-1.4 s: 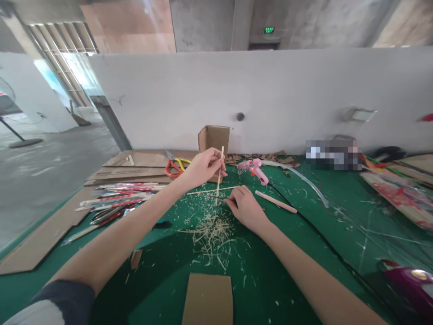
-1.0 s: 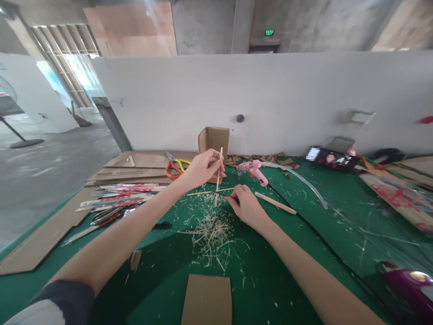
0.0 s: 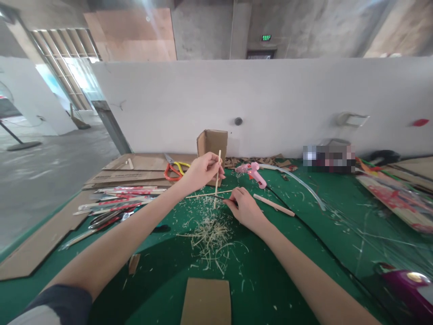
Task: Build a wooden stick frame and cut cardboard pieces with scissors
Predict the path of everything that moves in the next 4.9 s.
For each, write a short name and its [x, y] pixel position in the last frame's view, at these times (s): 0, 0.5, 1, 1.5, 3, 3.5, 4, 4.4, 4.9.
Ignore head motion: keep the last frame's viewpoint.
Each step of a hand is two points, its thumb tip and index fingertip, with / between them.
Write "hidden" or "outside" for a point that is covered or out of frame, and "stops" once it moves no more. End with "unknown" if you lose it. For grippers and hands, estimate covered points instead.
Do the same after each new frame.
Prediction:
thin wooden stick: [217, 180] [217, 179] [217, 179] [216, 179] [223, 201] [219, 199] stops
small metal knife blade: [221, 200] [219, 202] [223, 207] [225, 202] [230, 182] [220, 193] [225, 186] [219, 196] [221, 199]
left hand: [222, 163]/[221, 165] [223, 164]/[222, 165] [222, 163]/[221, 165] [221, 163]/[219, 165] [228, 204]/[230, 201] [224, 199]/[225, 204] [221, 200]/[220, 205] stops
right hand: [225, 199]/[232, 204] [223, 203]/[229, 206] [225, 207]/[228, 209] [232, 204]/[234, 205] [239, 194]/[237, 195] [232, 201]/[232, 202] [234, 195]/[238, 200] [229, 202]/[235, 206] [228, 202]/[236, 207]

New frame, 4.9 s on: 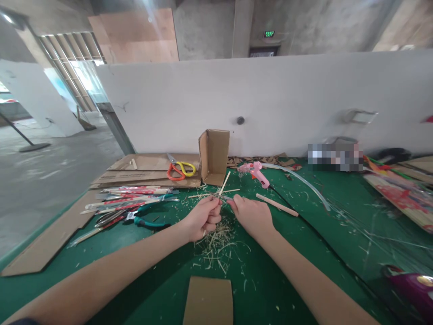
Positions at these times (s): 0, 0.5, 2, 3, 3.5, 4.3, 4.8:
small metal knife blade: [223, 199] [220, 194] [229, 186] [225, 193] stops
right hand: [230, 202]/[238, 207] [229, 202]/[235, 207] [238, 194]/[244, 201] [234, 197]/[241, 205] stops

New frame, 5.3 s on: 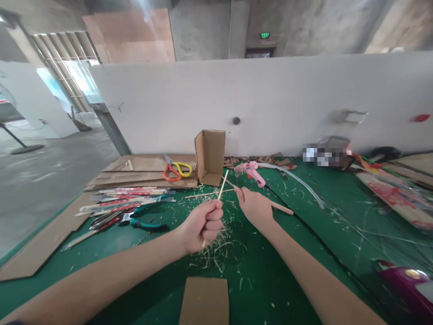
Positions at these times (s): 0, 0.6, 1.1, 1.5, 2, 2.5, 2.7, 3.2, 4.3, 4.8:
small metal knife blade: [232, 185] [234, 185] [222, 198] [223, 197] [234, 182] [223, 195] [223, 195] [219, 197] [221, 194] [223, 196]
right hand: [239, 190]/[246, 198] [240, 190]/[246, 197] [228, 200]/[237, 204] [227, 200]/[237, 203] [240, 191]/[246, 197] [230, 199]/[238, 203] [231, 199]/[237, 204] stops

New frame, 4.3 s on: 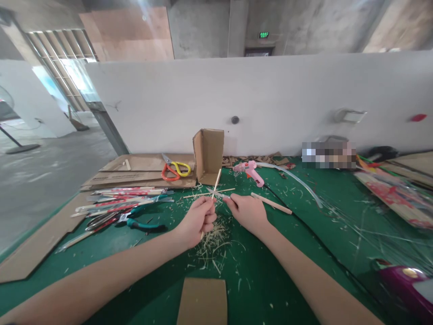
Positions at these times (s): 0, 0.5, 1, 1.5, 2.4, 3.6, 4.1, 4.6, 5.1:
thin wooden stick: [212, 199] [213, 199] [212, 207] [215, 193] [212, 186] [216, 195] [213, 179] stops
small metal knife blade: [219, 194] [221, 196] [227, 184] [239, 174] [237, 186] [222, 189] [224, 190] [220, 200] [219, 199]
left hand: [215, 199]/[214, 203] [216, 199]/[214, 203] [217, 204]/[214, 206] [219, 200]/[219, 197] [209, 177]/[211, 177] [218, 164]/[221, 167] [215, 157]/[220, 157] stops
right hand: [226, 197]/[236, 206] [226, 200]/[235, 207] [232, 192]/[239, 202] [245, 184]/[244, 188] [237, 189]/[235, 192] [228, 187]/[231, 189] [232, 192]/[233, 191] [227, 198]/[231, 202] [224, 197]/[230, 200]

